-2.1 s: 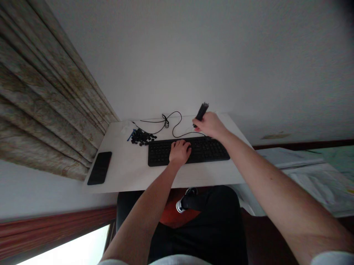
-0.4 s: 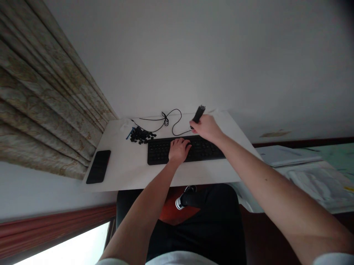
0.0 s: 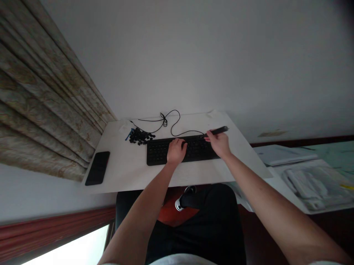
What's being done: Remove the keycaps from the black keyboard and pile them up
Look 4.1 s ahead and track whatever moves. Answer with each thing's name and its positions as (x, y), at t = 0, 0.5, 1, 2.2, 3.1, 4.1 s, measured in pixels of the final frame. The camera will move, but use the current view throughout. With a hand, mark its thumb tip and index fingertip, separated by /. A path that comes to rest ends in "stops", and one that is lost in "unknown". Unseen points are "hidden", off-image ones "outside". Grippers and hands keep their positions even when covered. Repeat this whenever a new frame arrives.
black keycap puller: (216, 132) (234, 143) (234, 143) (237, 143) (202, 133) (201, 132)
right hand: (207, 131)/(206, 134) (227, 140)/(224, 142) (227, 140)/(224, 142) (229, 139)/(227, 141) (194, 138)/(197, 142) (193, 139)/(194, 140)

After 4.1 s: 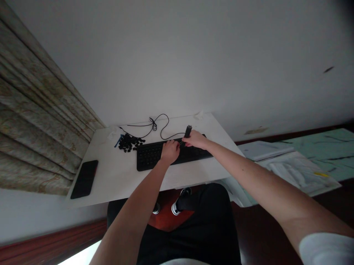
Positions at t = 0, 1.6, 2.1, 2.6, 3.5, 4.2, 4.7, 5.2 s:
black keycap puller: (188, 134) (189, 136) (186, 134) (183, 135) (210, 124) (226, 140) stops
left hand: (178, 147)/(179, 147) (179, 147)/(180, 147) (179, 148)/(179, 147) (181, 148)/(180, 147) (179, 145)/(178, 144) (165, 138)/(164, 136) (141, 142)/(140, 138) (184, 148)/(186, 145)
right hand: (181, 142)/(182, 142) (181, 140)/(181, 144) (181, 140)/(181, 143) (179, 140)/(181, 144) (200, 126)/(201, 130) (218, 136)/(216, 141) stops

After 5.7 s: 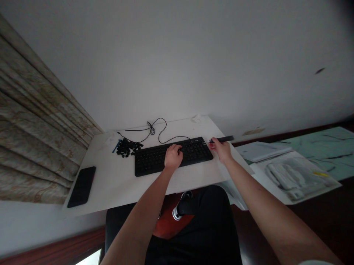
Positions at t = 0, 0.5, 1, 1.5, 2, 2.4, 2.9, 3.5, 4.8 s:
black keycap puller: (221, 140) (192, 138) (189, 138) (188, 137) (189, 139) (186, 139) (207, 126) (219, 145) (218, 144)
left hand: (179, 152)/(182, 148) (182, 150)/(183, 146) (179, 150)/(182, 148) (182, 151)/(182, 148) (184, 151)/(184, 149) (184, 151)/(184, 149) (182, 150)/(182, 147) (171, 145)/(171, 142) (188, 152)/(187, 147)
right hand: (210, 138)/(210, 141) (184, 142)/(186, 147) (182, 144)/(185, 148) (181, 143)/(184, 147) (182, 144)/(184, 148) (182, 145)/(185, 150) (196, 130)/(198, 133) (210, 143)/(209, 147) (210, 142)/(210, 144)

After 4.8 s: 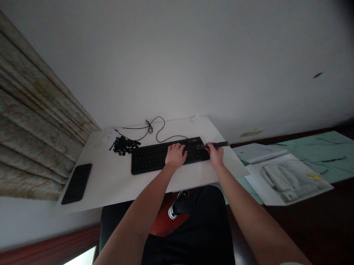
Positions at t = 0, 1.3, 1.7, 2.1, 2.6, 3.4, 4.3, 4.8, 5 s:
black keycap puller: (216, 145) (196, 138) (194, 138) (195, 143) (196, 143) (190, 138) (191, 133) stops
right hand: (207, 143)/(208, 145) (189, 141)/(190, 143) (186, 142)/(188, 144) (186, 146)/(189, 149) (187, 146)/(189, 148) (185, 143)/(185, 145) (184, 139)/(186, 140) stops

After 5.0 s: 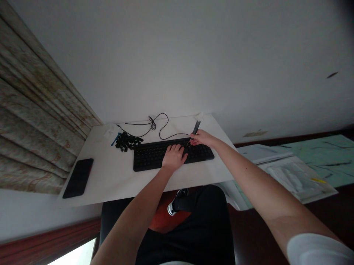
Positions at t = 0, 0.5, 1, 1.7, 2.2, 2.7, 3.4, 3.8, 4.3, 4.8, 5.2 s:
black keycap puller: (195, 130) (194, 134) (192, 138) (194, 130) (201, 136) (196, 135) (192, 134) (194, 135) stops
right hand: (187, 136)/(190, 138) (187, 142)/(188, 142) (188, 146)/(186, 146) (187, 137)/(188, 138) (191, 139)/(194, 142) (190, 139)/(192, 143) (186, 140)/(190, 144) stops

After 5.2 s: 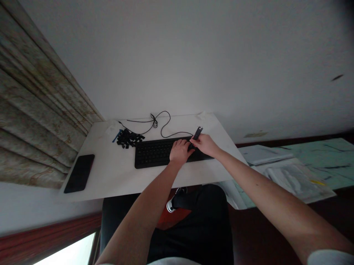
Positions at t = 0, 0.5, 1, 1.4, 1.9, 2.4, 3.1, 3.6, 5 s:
black keycap puller: (196, 135) (197, 125) (220, 137) (224, 142) (224, 142) (223, 142) (223, 142) (224, 140) (194, 132)
left hand: (193, 150)/(190, 145) (191, 149)/(189, 144) (189, 148)/(190, 147) (181, 138)/(183, 140) (132, 132)/(129, 134) (130, 137)/(131, 136) (190, 150)/(191, 148) (190, 150)/(192, 148) (196, 148)/(192, 146)
right hand: (190, 141)/(190, 143) (190, 132)/(193, 134) (211, 135)/(210, 139) (217, 138)/(213, 143) (215, 139)/(213, 143) (214, 139)/(213, 142) (215, 139)/(213, 143) (214, 136)/(214, 141) (190, 140)/(194, 142)

